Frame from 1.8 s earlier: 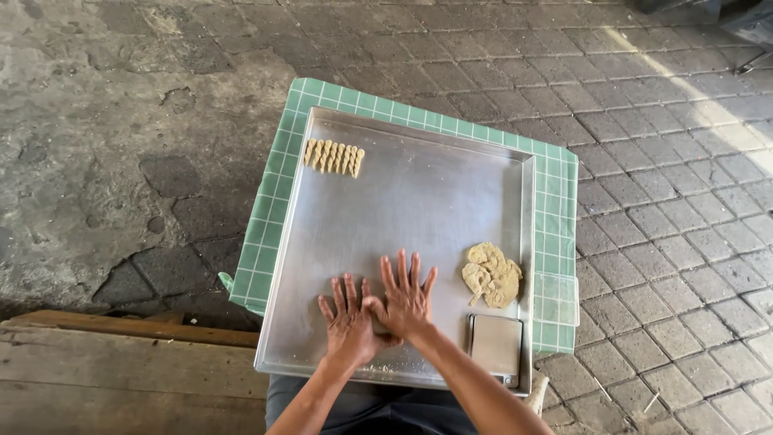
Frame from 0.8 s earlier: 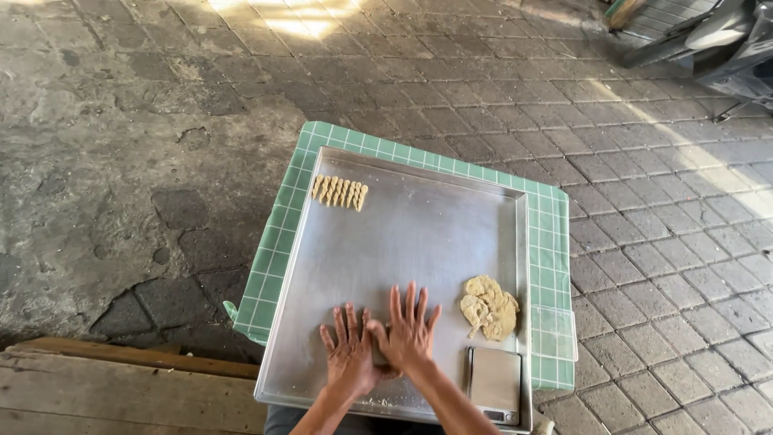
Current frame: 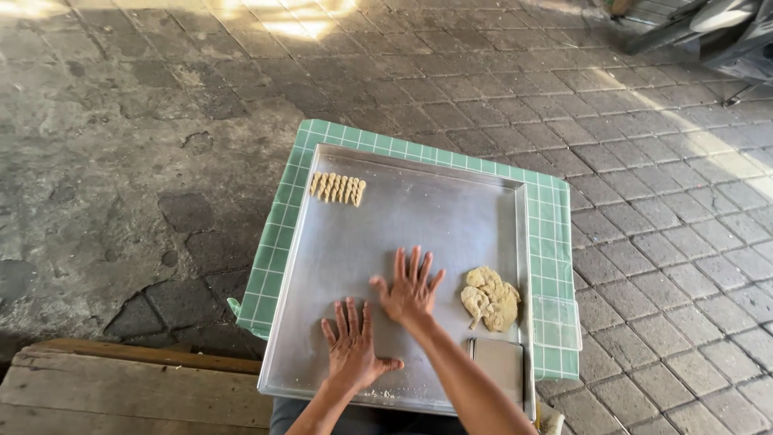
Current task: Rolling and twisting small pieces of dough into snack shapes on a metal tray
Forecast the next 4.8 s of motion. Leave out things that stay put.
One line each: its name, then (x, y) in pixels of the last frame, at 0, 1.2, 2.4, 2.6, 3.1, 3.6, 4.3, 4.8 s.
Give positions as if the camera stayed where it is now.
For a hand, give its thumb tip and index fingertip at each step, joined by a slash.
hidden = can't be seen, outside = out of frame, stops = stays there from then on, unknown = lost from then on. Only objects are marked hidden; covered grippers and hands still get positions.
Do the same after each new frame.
left hand: (403, 367)/(365, 303) (402, 367)/(364, 305) (399, 358)/(363, 303) (420, 335)/(401, 289) (442, 297)/(425, 253) (439, 305)/(431, 256) (445, 298)/(440, 250) (447, 322)/(448, 267)
right hand: (374, 276)/(402, 248) (376, 247)/(405, 224) (389, 305)/(413, 266) (416, 344)/(436, 305) (421, 385)/(439, 346) (415, 376)/(433, 345) (418, 372)/(433, 346) (417, 370)/(431, 345)

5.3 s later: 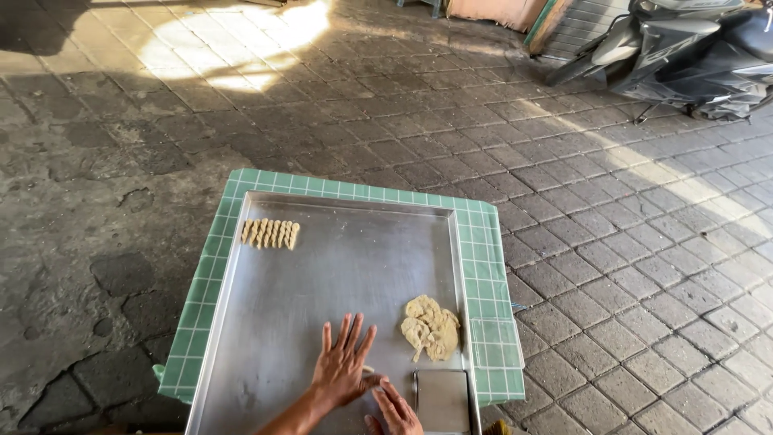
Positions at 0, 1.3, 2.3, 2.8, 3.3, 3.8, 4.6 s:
small thin dough strip: (366, 369) (356, 339) hidden hidden hidden (346, 316) (349, 337)
left hand: (387, 379)/(374, 324) (353, 344)/(350, 347) (313, 368)/(316, 363) (311, 372)/(316, 365) (310, 367)/(314, 352) (311, 366)/(314, 354) (337, 364)/(342, 336)
right hand: (368, 415)/(376, 388) (377, 416)/(376, 397) (315, 342)/(340, 304) (320, 338)/(345, 301) (319, 341)/(351, 302) (337, 339)/(349, 304) (358, 375)/(356, 340)

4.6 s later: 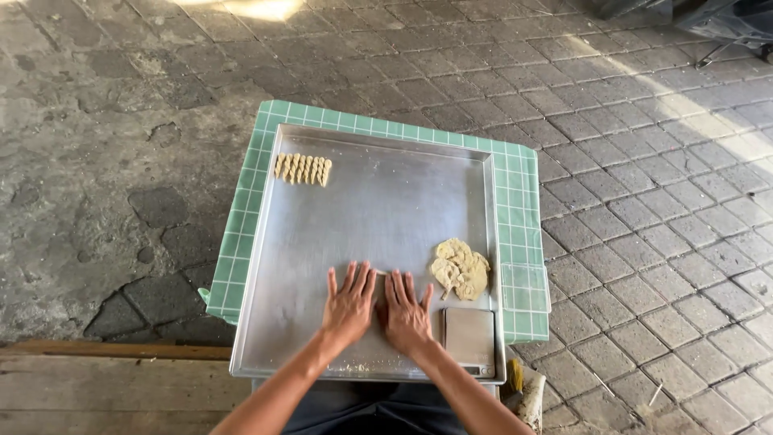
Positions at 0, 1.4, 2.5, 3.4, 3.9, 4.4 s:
small thin dough strip: (380, 272) (380, 288) (378, 282) (380, 285) (378, 284) hidden
left hand: (370, 296)/(374, 271) (364, 312)/(368, 283) (378, 302)/(368, 274) (376, 308)/(365, 281) (357, 321)/(360, 289) (353, 327)/(357, 288)
right hand: (389, 307)/(387, 275) (391, 314)/(389, 284) (385, 315)/(390, 284) (385, 312)/(394, 283) (355, 323)/(371, 288) (355, 327)/(374, 293)

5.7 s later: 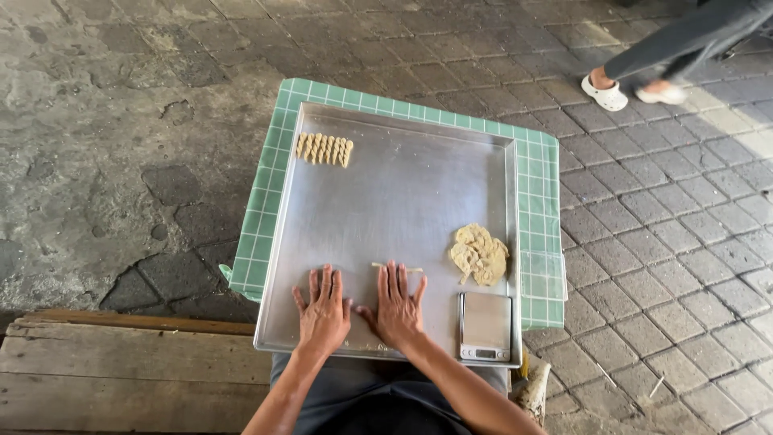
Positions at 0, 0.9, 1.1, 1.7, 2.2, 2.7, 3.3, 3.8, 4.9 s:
small thin dough strip: (397, 267) hidden hidden (396, 237) (393, 280) hidden hidden (395, 285) hidden
left hand: (348, 302)/(337, 273) (351, 299)/(337, 271) (351, 300)/(337, 271) (353, 299)/(337, 271) (383, 265)/(396, 258) (397, 267)/(404, 234) (374, 248)/(384, 216) (357, 238)/(401, 230) (365, 242)/(380, 209)
right hand: (357, 301)/(383, 265) (358, 239)/(381, 206) (354, 268)/(377, 230) (387, 244)/(393, 232) (401, 276)/(396, 267) (399, 266)/(418, 233) (412, 278)/(416, 236) (398, 215)/(407, 195) (405, 264)/(406, 216)

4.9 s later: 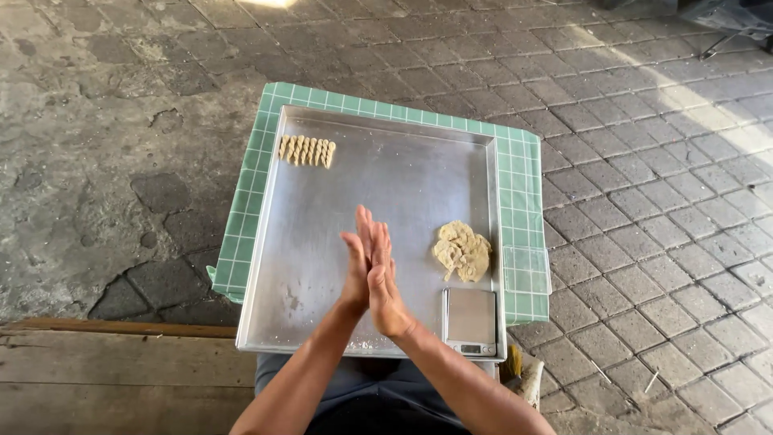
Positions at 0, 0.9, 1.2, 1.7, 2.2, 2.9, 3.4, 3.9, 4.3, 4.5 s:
small thin dough strip: hidden (377, 276) (390, 288) hidden hidden hidden hidden hidden (370, 273) (368, 263)
left hand: (344, 239)/(361, 208) (361, 242)/(376, 232) (381, 249)/(390, 227) (341, 246)/(353, 213) (360, 247)/(368, 214) (345, 225)/(392, 212) (351, 241)/(371, 213) (339, 234)/(362, 211) (323, 233)/(368, 225) (350, 227)/(366, 220)
right hand: (380, 258)/(384, 213) (410, 245)/(396, 236) (419, 250)/(413, 234) (382, 291)/(390, 240) (385, 282)/(396, 235) (378, 261)/(392, 221) (383, 248)/(398, 212) (371, 239)/(388, 206) (394, 217)/(405, 190) (381, 265)/(372, 269)

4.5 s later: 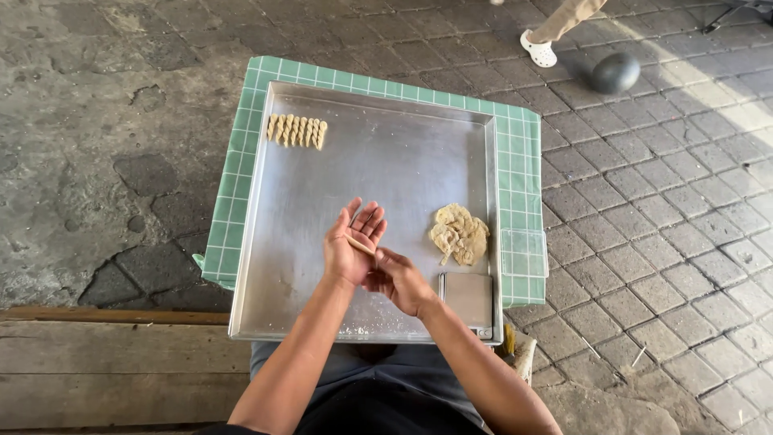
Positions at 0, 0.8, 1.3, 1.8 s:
left hand: (342, 210)/(359, 202) (371, 279)/(370, 249) (386, 282)/(365, 245) (384, 283)/(367, 240)
right hand: (375, 248)/(366, 252) (383, 276)/(382, 248) (389, 282)/(383, 246) (381, 279)/(382, 245)

